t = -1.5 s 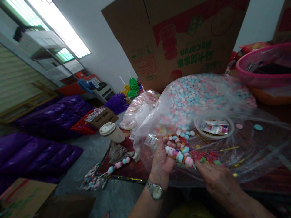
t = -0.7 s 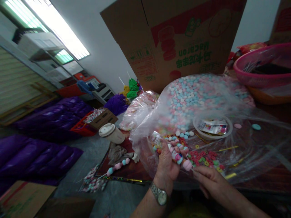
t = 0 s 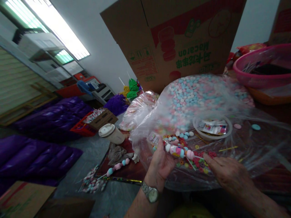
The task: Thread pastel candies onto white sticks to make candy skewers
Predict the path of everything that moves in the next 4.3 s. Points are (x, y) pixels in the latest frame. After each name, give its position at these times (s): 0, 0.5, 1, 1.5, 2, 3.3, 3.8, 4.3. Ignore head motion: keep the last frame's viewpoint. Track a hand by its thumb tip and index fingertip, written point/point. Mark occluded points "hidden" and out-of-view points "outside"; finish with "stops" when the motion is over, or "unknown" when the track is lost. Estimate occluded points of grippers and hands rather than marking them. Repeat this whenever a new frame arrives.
pastel candy skewer in a clear printed wrapper: (178, 151) (173, 146) (174, 150) (185, 166) (181, 191) (175, 170) (179, 173) (180, 182)
left hand: (161, 138)/(175, 142) (178, 144)/(189, 151) (199, 175)/(201, 181) (189, 168)/(190, 169) (194, 177)/(197, 183) (179, 157)/(180, 164) (183, 156)/(184, 163) (182, 164)/(183, 174)
right hand: (217, 163)/(204, 156) (189, 166)/(188, 177) (193, 162)/(193, 171) (197, 161)/(198, 166) (189, 171)/(191, 180) (199, 133)/(203, 133) (207, 136)/(210, 143) (180, 163)/(186, 169)

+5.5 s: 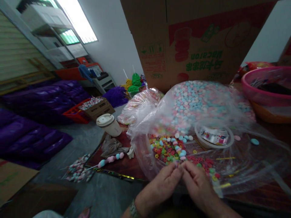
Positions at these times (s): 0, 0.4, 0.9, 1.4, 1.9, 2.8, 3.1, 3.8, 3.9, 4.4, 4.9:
pastel candy skewer in a clear printed wrapper: (179, 170) (197, 192) hidden hidden hidden hidden hidden hidden hidden hidden hidden
pastel candy skewer on a white stick: (178, 149) (178, 149) (178, 149) (178, 149) (178, 150) (178, 149) (179, 149) (173, 158) (173, 158) (177, 155) (174, 158)
left hand: (181, 164)/(188, 173) (197, 202)/(201, 191) (211, 197)/(212, 185) (183, 166)/(182, 173) (187, 157)/(189, 165) (186, 156)/(187, 159) (187, 158)/(189, 164) (174, 138)/(173, 146) (173, 138)/(172, 146) (170, 144)/(176, 148) (173, 146)/(176, 151)
right hand: (181, 165)/(182, 175) (198, 187)/(201, 200) unknown

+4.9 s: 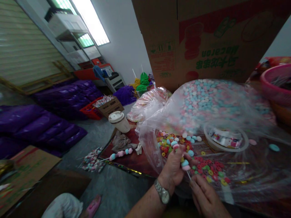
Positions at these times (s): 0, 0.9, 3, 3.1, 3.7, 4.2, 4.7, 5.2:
pastel candy skewer on a white stick: (181, 157) (183, 152) (187, 137) (188, 136) (186, 152) (185, 149) (186, 150) (203, 159)
clear printed candy wrapper: hidden hidden hidden hidden (196, 144) (192, 180) (175, 157) (179, 159)
left hand: (181, 145)/(184, 150) (169, 141)/(177, 143) (190, 150)/(188, 143) (188, 147)/(187, 143) (185, 148)/(183, 154) (192, 183)/(188, 181) (167, 159)/(169, 165) (170, 158)/(171, 164)

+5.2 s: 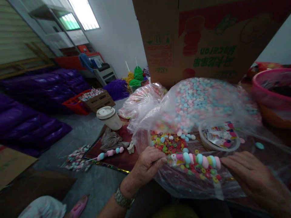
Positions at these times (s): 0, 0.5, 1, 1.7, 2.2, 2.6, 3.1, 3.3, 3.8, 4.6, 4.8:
pastel candy skewer on a white stick: (200, 160) (196, 165) (196, 168) (190, 168) (188, 168) (187, 161) (177, 158) (178, 158) (173, 146) (180, 157) (185, 163)
clear printed candy wrapper: (175, 159) (179, 165) (189, 168) (182, 167) (178, 168) (185, 161) (175, 156) (179, 160) (177, 151) (184, 158) (187, 163)
left hand: (166, 159)/(166, 165) (190, 185)/(183, 170) (202, 192)/(201, 160) (189, 187)/(181, 173) (174, 172)/(178, 160) (193, 169)/(194, 148) (174, 136)/(172, 137) (176, 140)/(180, 145) (184, 147)/(187, 156) (181, 164)/(181, 148) (187, 168)/(188, 163)
right hand: (233, 167)/(220, 164) (225, 165)/(213, 166) (211, 171)/(206, 174) (202, 170)/(197, 172) (208, 170)/(204, 174) (194, 168)/(192, 174) (189, 176)/(185, 179) (189, 174)/(183, 177) (187, 170)/(181, 173) (197, 166)/(197, 173) (199, 167)/(199, 173)

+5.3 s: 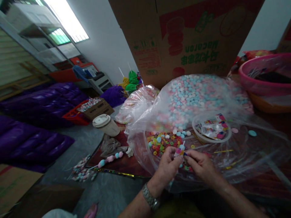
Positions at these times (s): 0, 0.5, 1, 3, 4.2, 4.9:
pastel candy skewer on a white stick: (176, 167) (176, 178) (169, 181) (167, 160) (169, 164) (175, 167)
clear printed candy wrapper: (177, 159) (177, 174) (171, 180) (167, 160) (169, 164) (175, 167)
left hand: (185, 155)/(182, 155) (186, 165)/(189, 168) (184, 166)/(180, 165) (166, 143)/(167, 146) (170, 148)/(170, 150) (177, 158)/(180, 162)
right hand: (185, 157)/(186, 165) (183, 157)/(180, 162) (187, 169)/(176, 164) (173, 178)/(168, 165) (176, 180)/(172, 178) (179, 155)/(181, 163)

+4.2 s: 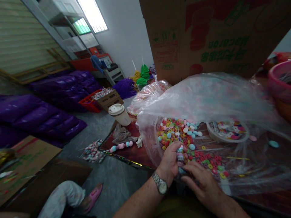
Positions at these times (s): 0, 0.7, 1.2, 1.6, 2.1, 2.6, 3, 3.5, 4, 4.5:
pastel candy skewer on a white stick: (181, 159) (186, 163) (188, 171) (188, 163) (188, 162) (182, 181) (191, 148) (193, 140) (210, 149) (209, 153)
clear printed candy wrapper: (181, 159) (186, 163) (188, 171) (188, 163) (188, 162) (182, 181) (191, 148) (193, 140) (210, 149) (209, 153)
gold twist tie: hidden (187, 150) (189, 156) (193, 156) hidden hidden hidden hidden hidden hidden
left hand: (182, 144)/(181, 146) (188, 155)/(191, 159) (196, 164)/(195, 168) (193, 156)/(188, 144) (168, 138)/(186, 159) (174, 140)/(194, 168) (193, 151)/(201, 164) (194, 150)/(193, 160) (201, 179)/(200, 172) (204, 174)/(205, 174)
right hand: (188, 175)/(184, 173) (191, 152)/(192, 160) (194, 165)/(188, 164) (194, 159)/(193, 165) (196, 161)/(196, 169) (191, 161)/(194, 171) (191, 159)/(192, 168) (199, 150)/(193, 153) (211, 137)/(210, 141) (209, 140)/(209, 143)

